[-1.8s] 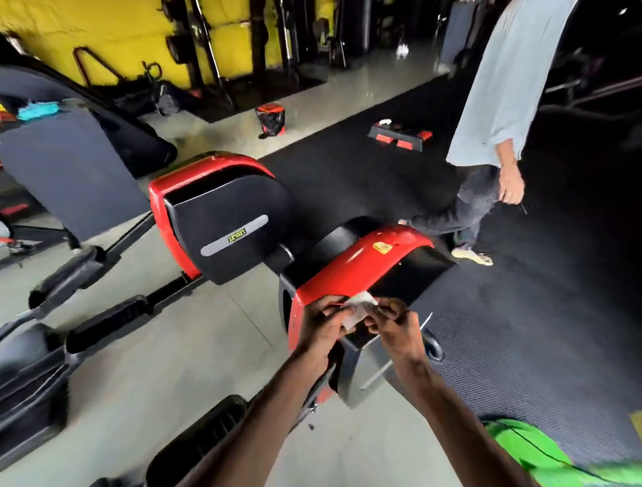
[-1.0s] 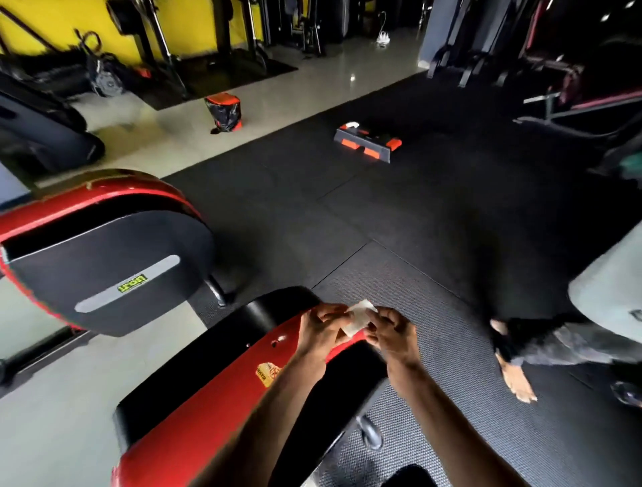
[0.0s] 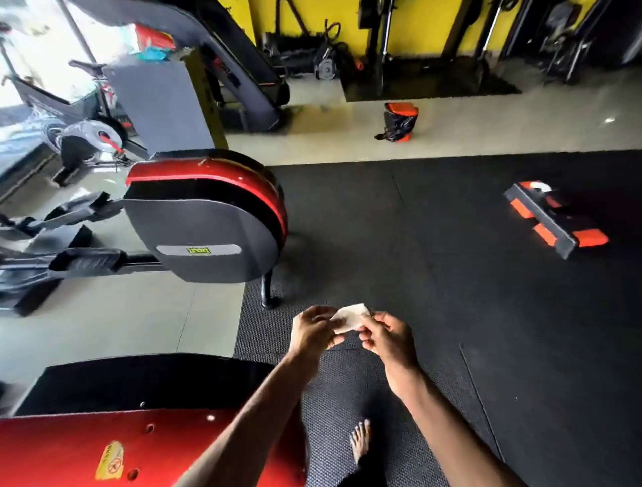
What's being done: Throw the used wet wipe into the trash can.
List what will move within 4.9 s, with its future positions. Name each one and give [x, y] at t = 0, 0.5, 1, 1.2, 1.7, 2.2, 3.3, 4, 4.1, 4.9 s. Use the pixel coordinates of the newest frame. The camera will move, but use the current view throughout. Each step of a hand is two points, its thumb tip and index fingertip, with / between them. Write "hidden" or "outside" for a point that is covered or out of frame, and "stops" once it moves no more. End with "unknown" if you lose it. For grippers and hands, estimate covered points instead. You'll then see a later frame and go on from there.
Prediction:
white wet wipe: [350, 317] [257, 233] [113, 221] [58, 221] outside outside outside outside outside outside
left hand: [343, 316]/[338, 310] [256, 236]/[253, 236] [108, 221]/[103, 225] [52, 221]/[48, 225] outside outside outside outside outside outside
right hand: [359, 311]/[358, 315] [263, 230]/[263, 231] [114, 215]/[114, 216] [57, 214]/[57, 213] outside outside outside outside outside outside

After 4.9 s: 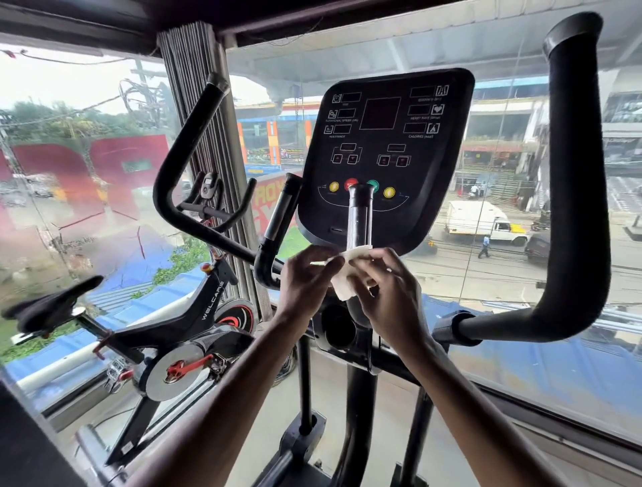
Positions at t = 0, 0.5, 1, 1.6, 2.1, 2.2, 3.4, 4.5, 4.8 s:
white wet wipe: [348, 272] [353, 244] [348, 194] [341, 203] [340, 243] [338, 265] [345, 196] [344, 288] [347, 294]
left hand: [342, 259]/[341, 257] [342, 276]/[350, 265] [349, 270]/[357, 265] [348, 275]/[356, 265] [345, 285]/[353, 268] [342, 285]/[350, 267] [342, 270]/[352, 265] [351, 266]/[357, 266] [352, 271]/[359, 270]
right hand: [350, 277]/[353, 263] [351, 254]/[356, 242] [355, 202]/[352, 197] [349, 204]/[351, 210] [346, 252]/[345, 254] [344, 268]/[344, 269] [351, 201]/[349, 191] [355, 305]/[354, 291] [359, 308]/[356, 294]

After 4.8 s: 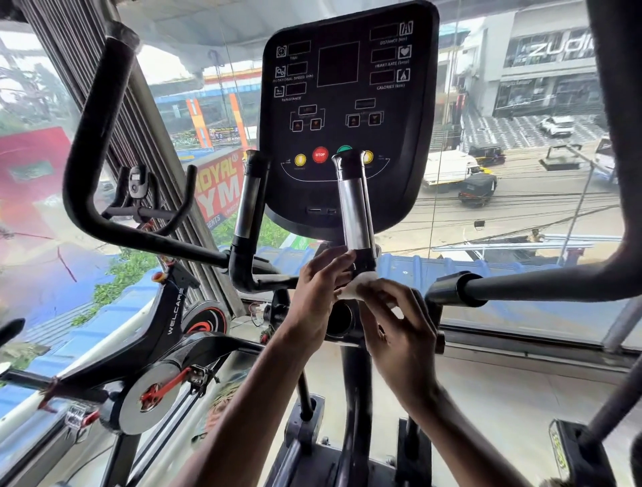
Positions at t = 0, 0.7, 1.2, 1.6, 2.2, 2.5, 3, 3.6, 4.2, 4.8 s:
white wet wipe: [356, 286] [360, 300] [364, 294] [368, 296] [381, 316] [387, 315] [392, 308] [401, 301] [389, 306] [400, 298]
left hand: [356, 258]/[364, 255] [367, 261]/[368, 258] [370, 260]/[369, 263] [365, 261]/[369, 260] [361, 264]/[361, 258] [367, 268]/[363, 264] [378, 282]/[366, 277] [372, 285]/[362, 295] [379, 283]/[360, 299] [376, 282]/[369, 288]
right hand: [374, 299]/[367, 284] [375, 312]/[369, 298] [373, 309]/[370, 297] [366, 316]/[368, 296] [388, 318]/[393, 311] [393, 317]/[395, 307] [391, 316]/[396, 305] [402, 305]/[404, 297] [386, 316]/[393, 304] [400, 306]/[403, 293]

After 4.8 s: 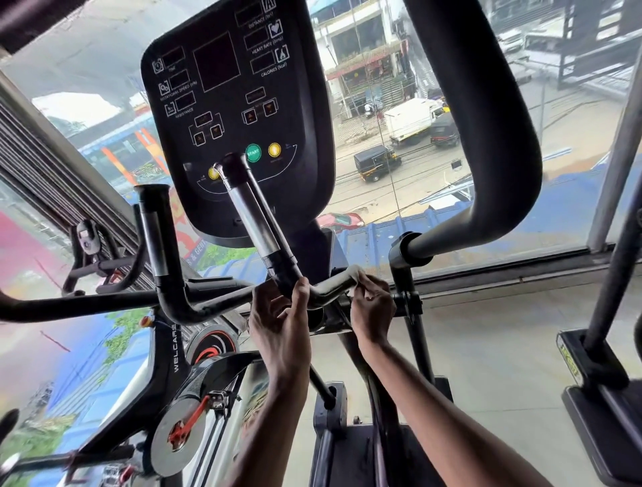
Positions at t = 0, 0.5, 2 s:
white wet wipe: [355, 277] [359, 268] [342, 267]
right hand: [357, 285]/[357, 272] [368, 268]/[349, 265] [367, 263]/[342, 265]

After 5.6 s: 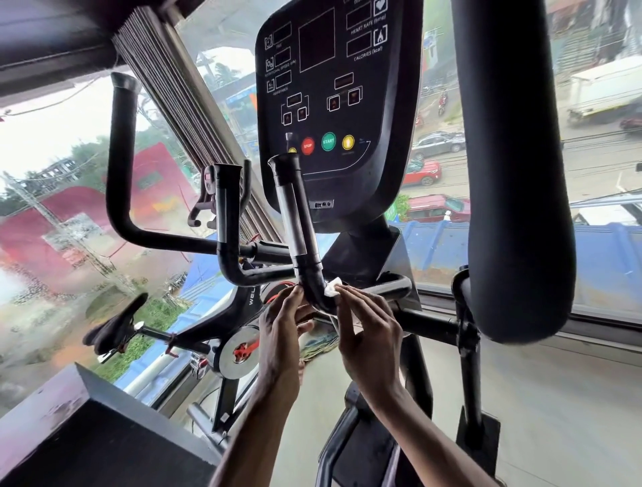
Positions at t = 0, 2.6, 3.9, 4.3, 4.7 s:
white wet wipe: [333, 288] [293, 168] [333, 321] [326, 351] [333, 358]
left hand: [299, 290]/[313, 284] [292, 252]/[298, 245] [307, 322]/[310, 310] [322, 358]/[328, 356] [320, 361]/[327, 356]
right hand: [343, 298]/[338, 287] [302, 166]/[304, 162] [343, 333]/[339, 324] [331, 351]/[331, 347] [342, 359]/[341, 351]

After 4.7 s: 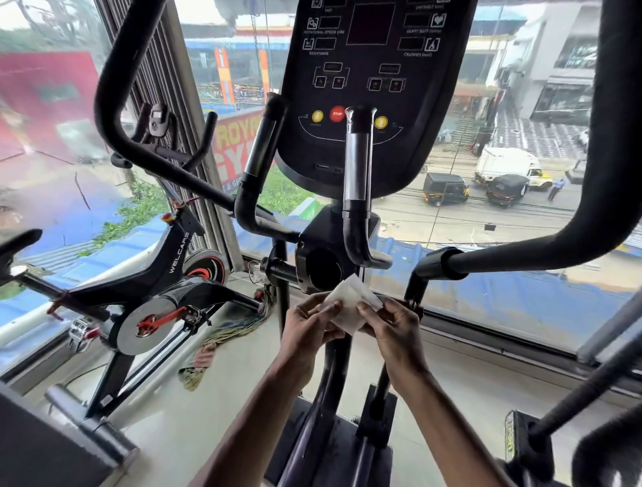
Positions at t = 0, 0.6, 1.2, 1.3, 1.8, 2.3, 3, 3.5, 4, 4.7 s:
white wet wipe: [350, 303] [361, 326] [335, 277] [345, 264] [351, 256] [348, 247] [361, 256] [373, 255] stops
left hand: [342, 304]/[345, 301] [348, 313]/[361, 308] [332, 277]/[332, 273] [342, 267]/[342, 260] [346, 264]/[348, 249] [342, 263]/[343, 243] [353, 277]/[352, 256] [358, 272]/[364, 254] [363, 272]/[369, 254] [364, 276]/[374, 254]
right hand: [358, 305]/[356, 299] [383, 326]/[365, 321] [381, 276]/[382, 257] [378, 271]/[386, 248] [367, 274]/[381, 260] [371, 270]/[379, 266] [377, 272]/[378, 266] [374, 272]/[376, 269] stops

